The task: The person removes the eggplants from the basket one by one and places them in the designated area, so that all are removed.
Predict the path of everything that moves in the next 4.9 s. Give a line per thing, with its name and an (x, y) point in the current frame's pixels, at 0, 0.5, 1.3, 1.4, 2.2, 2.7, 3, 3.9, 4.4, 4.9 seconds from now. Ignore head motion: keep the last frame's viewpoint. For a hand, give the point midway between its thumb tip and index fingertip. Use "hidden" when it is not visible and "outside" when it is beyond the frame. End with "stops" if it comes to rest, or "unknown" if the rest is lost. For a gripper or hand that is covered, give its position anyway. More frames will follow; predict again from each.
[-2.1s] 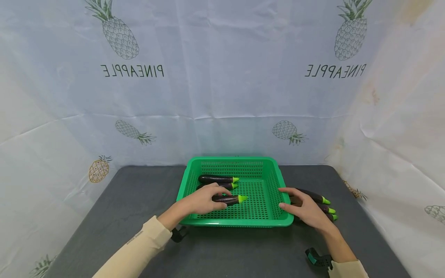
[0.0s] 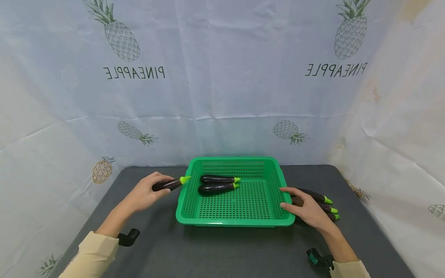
dark purple eggplant: (168, 185) (160, 183) (161, 191) (161, 191) (162, 192) (157, 192) stops
left hand: (169, 187) (161, 185) (164, 193) (164, 195) (166, 187) (170, 174) (178, 171) (210, 165) (222, 165) (227, 174)

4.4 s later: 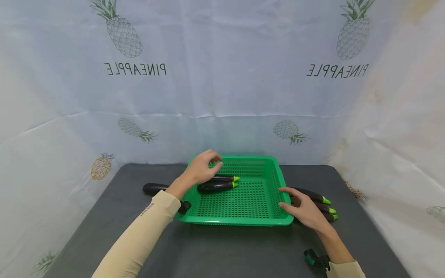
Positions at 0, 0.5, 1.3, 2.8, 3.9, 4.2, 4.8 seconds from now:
dark purple eggplant: (217, 187) (217, 187) (219, 187) (223, 184) (212, 188) (207, 189) (185, 188)
left hand: (222, 164) (227, 173) (229, 185) (229, 183) (215, 188) (208, 188) (185, 188)

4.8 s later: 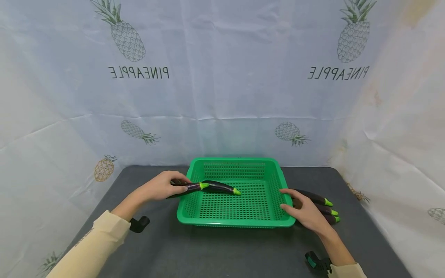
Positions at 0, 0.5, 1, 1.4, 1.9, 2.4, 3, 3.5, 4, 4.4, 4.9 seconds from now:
dark purple eggplant: (186, 189) (168, 186) (159, 192) (161, 197) (163, 200) (164, 199) (159, 198) stops
left hand: (187, 189) (167, 186) (160, 192) (165, 199) (167, 201) (168, 200) (174, 188) (180, 182) (192, 175) (207, 173) (222, 170)

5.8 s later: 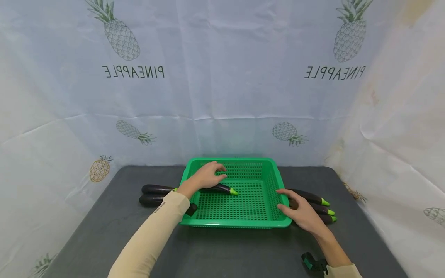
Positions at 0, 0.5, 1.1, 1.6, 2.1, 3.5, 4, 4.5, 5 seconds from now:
dark purple eggplant: (218, 188) (218, 189) (219, 188) (220, 188) (220, 184) (196, 180) (178, 183) (164, 186) (156, 195)
left hand: (226, 176) (224, 183) (222, 189) (223, 189) (224, 185) (198, 182) (178, 184) (162, 188) (155, 198)

